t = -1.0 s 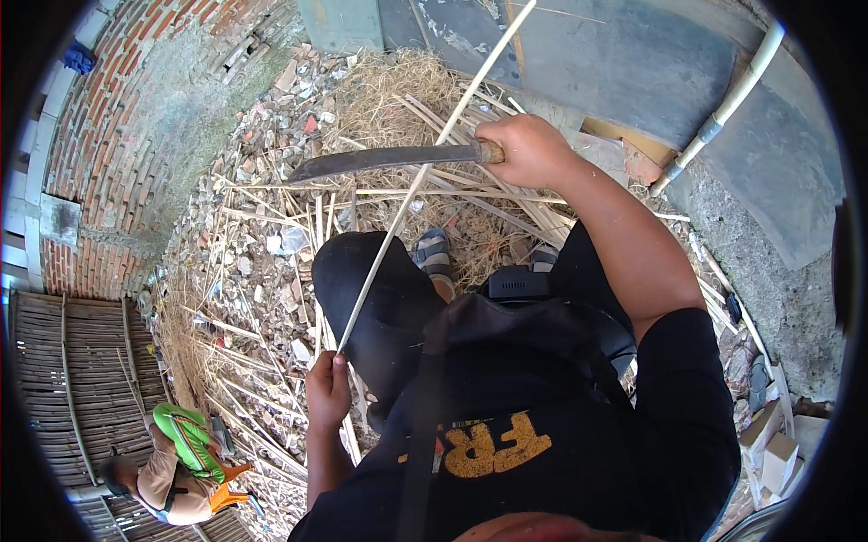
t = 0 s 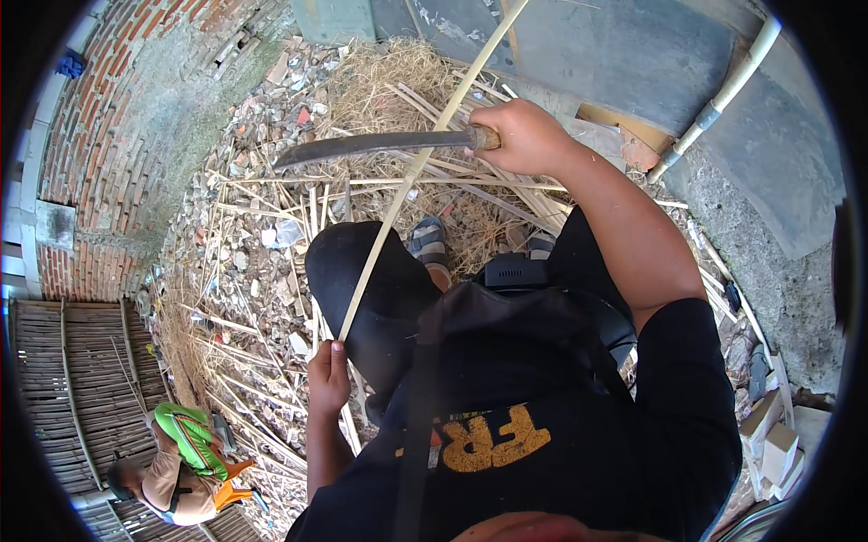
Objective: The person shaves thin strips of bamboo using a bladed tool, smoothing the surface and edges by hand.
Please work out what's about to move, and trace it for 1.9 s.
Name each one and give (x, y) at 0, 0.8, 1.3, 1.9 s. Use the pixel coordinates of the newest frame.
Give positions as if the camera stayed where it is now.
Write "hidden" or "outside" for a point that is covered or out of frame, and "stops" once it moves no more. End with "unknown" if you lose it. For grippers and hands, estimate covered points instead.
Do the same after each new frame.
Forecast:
machete with wooden handle: (389, 141) (393, 153) stops

